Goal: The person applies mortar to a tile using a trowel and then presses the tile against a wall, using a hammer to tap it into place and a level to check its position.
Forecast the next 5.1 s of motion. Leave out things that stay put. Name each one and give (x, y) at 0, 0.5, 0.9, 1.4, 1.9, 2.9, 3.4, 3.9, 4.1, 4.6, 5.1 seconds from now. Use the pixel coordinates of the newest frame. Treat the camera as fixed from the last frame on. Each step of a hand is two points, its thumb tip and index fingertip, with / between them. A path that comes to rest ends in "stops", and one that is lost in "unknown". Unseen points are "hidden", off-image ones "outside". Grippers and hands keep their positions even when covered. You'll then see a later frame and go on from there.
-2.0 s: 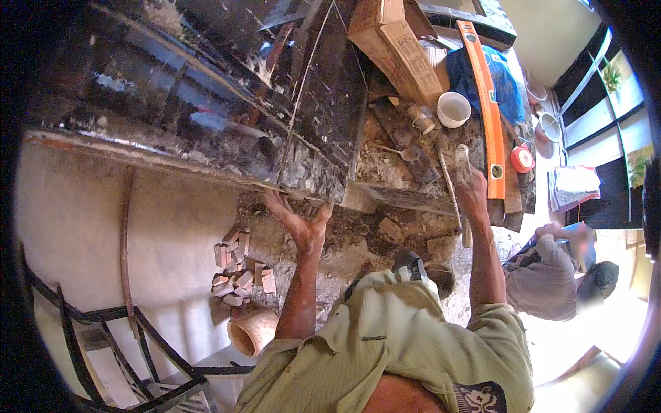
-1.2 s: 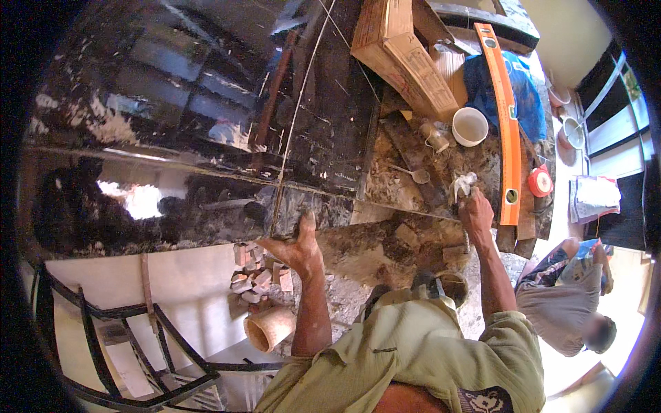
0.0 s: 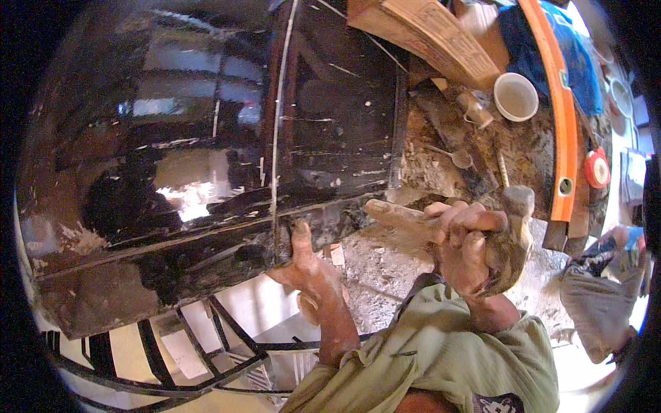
claw hammer with wooden handle: (460, 229) (430, 230) (432, 231) (419, 253) (415, 259) (431, 236) (448, 237) (491, 284) (501, 288) (526, 245) (518, 162)
left hand: (303, 220)/(260, 226) (305, 223)/(270, 227) (307, 220)/(276, 226) (307, 220)/(269, 233) (310, 218)/(268, 226) (308, 213)/(258, 226) (313, 213)/(262, 225) (317, 253)/(268, 232) (327, 261)/(286, 241) (335, 272)/(311, 255) (354, 271)/(342, 256)
right hand: (477, 247)/(461, 231) (440, 247)/(435, 229) (448, 250)/(430, 230) (455, 276)/(439, 254) (449, 284)/(444, 251) (447, 227)/(441, 216) (476, 212)/(467, 213) (515, 261)/(516, 256) (501, 267)/(514, 255) (523, 229)/(529, 218) (519, 151)/(526, 147)

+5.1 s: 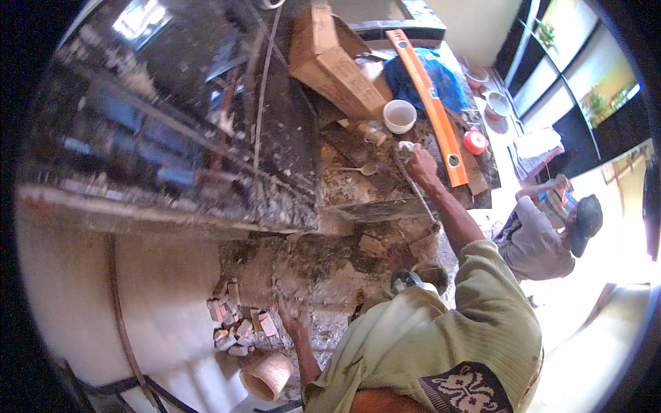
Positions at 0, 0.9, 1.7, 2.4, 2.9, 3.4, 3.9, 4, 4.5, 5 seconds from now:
red tape measure: (475, 141) (472, 141) (511, 205) (342, 255) (336, 245) (336, 247) (339, 252) (340, 259) (393, 268) (441, 178)
left hand: (299, 308)/(282, 300) (316, 298)/(296, 288) (322, 298)/(306, 290) (282, 247)/(278, 235) (289, 228)/(284, 219) (291, 226)/(286, 219) (296, 235)/(285, 220) (305, 241)/(276, 228) (322, 234)/(272, 230) (310, 223)/(263, 230)
right hand: (411, 156)/(415, 152) (466, 141)/(472, 135) (507, 202)/(513, 186) (351, 259)/(341, 231) (344, 253)/(337, 223) (348, 251)/(334, 220) (349, 258)/(338, 233) (345, 263)/(337, 239) (388, 284)/(389, 252) (435, 180)/(448, 159)

